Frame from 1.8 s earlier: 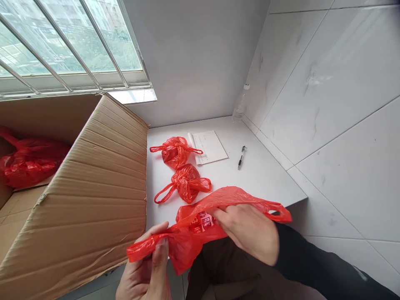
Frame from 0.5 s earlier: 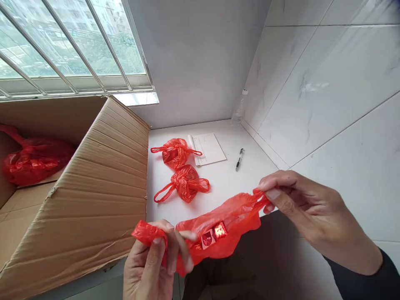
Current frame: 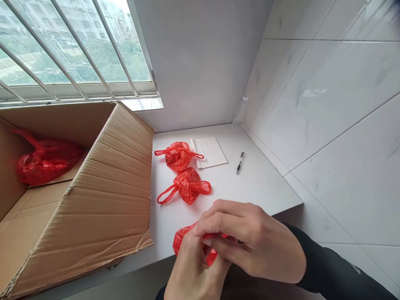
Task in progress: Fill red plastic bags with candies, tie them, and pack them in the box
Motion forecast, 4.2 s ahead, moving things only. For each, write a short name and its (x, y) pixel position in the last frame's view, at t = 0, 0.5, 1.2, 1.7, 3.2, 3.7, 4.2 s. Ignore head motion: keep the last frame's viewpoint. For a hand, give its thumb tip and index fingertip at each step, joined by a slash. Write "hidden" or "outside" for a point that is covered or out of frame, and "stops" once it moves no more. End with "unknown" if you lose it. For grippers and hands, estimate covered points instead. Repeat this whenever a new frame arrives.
red plastic bag of candies: (191, 242) (198, 242) (206, 235) (208, 231) (200, 210) (203, 219) (209, 222)
left hand: (224, 234)/(220, 227) (198, 214)/(205, 217) (194, 223)/(206, 203) (186, 224)/(201, 210) (182, 206)/(183, 204) (196, 209)/(197, 206) (197, 208)/(198, 224)
right hand: (212, 234)/(195, 232) (209, 223)/(203, 223) (204, 212)/(197, 216) (205, 211)/(204, 211) (210, 195)/(207, 201) (207, 206)/(200, 208) (205, 201)/(204, 197)

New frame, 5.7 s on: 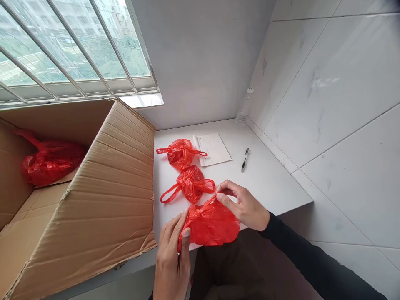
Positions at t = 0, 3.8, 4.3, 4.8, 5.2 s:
red plastic bag of candies: (211, 224) (207, 233) (205, 237) (204, 236) (208, 234)
left hand: (187, 231)/(189, 210) (177, 250)/(177, 267) (175, 253)/(172, 281) (183, 267)/(172, 255) (178, 255)/(180, 232)

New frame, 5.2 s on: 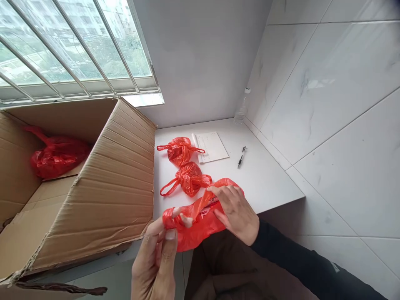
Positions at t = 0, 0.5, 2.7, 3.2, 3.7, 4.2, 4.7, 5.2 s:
red plastic bag of candies: (201, 218) (202, 217) (199, 206) (198, 211) (200, 221) (197, 229) (202, 229) (202, 225)
left hand: (173, 231)/(175, 214) (176, 225)/(166, 216) unknown
right hand: (216, 209)/(207, 190) (214, 205)/(207, 196) (206, 233)/(213, 233) (208, 235)/(213, 233) (202, 215)/(197, 203) (199, 218)/(201, 212) (202, 207)/(194, 205) (210, 201)/(212, 205)

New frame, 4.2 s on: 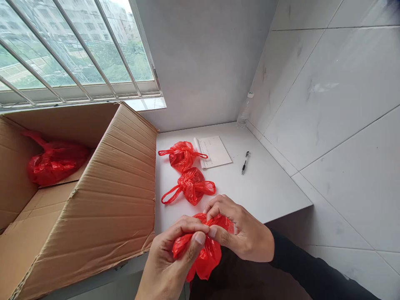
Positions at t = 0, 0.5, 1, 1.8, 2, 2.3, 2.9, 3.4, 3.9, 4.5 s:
red plastic bag of candies: (206, 248) (211, 247) (211, 243) (204, 237) (203, 236) (204, 234) (207, 233) (206, 231) (206, 229) (208, 227)
left hand: (203, 234)/(210, 233) (193, 237)/(201, 221) (189, 238)/(190, 248) unknown
right hand: (208, 235)/(209, 227) (211, 221)/(201, 218) (219, 216)/(221, 219) (234, 196)/(235, 204) (232, 197)/(234, 204) (228, 204)/(227, 205) (224, 211)/(221, 198) (211, 228)/(211, 194) (214, 223)/(213, 213) (224, 204)/(223, 206)

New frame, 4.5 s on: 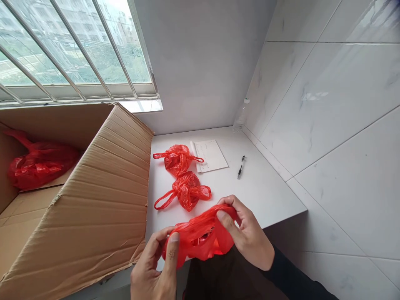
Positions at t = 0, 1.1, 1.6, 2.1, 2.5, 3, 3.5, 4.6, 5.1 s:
red plastic bag of candies: (202, 236) (209, 242) (209, 248) (205, 246) (206, 253) (209, 252) (204, 251) (204, 245) (203, 246)
left hand: (179, 238)/(175, 232) (197, 235)/(199, 238) (203, 234)/(200, 272) (203, 238)/(200, 241) (192, 241)/(198, 226) (192, 239)/(196, 238) (188, 240)/(182, 255) unknown
right hand: (220, 212)/(218, 214) (219, 215)/(212, 220) (215, 222)/(212, 212) (211, 244)/(205, 231) (208, 223)/(196, 225) (210, 220)/(207, 230) (214, 223)/(207, 217) (223, 212)/(219, 213) (223, 210)/(221, 212)

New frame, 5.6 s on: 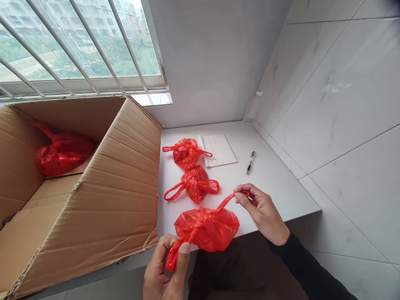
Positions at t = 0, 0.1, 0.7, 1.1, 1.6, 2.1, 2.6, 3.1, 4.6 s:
red plastic bag of candies: (208, 228) (207, 228) (210, 224) (209, 225) (211, 224) (212, 230) (214, 235) (215, 237) (213, 232)
left hand: (184, 241)/(181, 255) (189, 239)/(182, 241) (182, 244)/(177, 234) (187, 239)/(197, 242) (192, 240)/(198, 225) (184, 232)/(193, 243) (184, 241)/(196, 250) (170, 260)/(184, 246) (178, 252)/(182, 267)
right hand: (236, 194)/(234, 195) (237, 193)/(235, 194) (243, 182)/(241, 183) (235, 189)/(229, 199) (235, 187)/(224, 190) (230, 187)/(230, 197) (232, 191)/(224, 198) (234, 194)/(224, 198) (244, 196)/(235, 202)

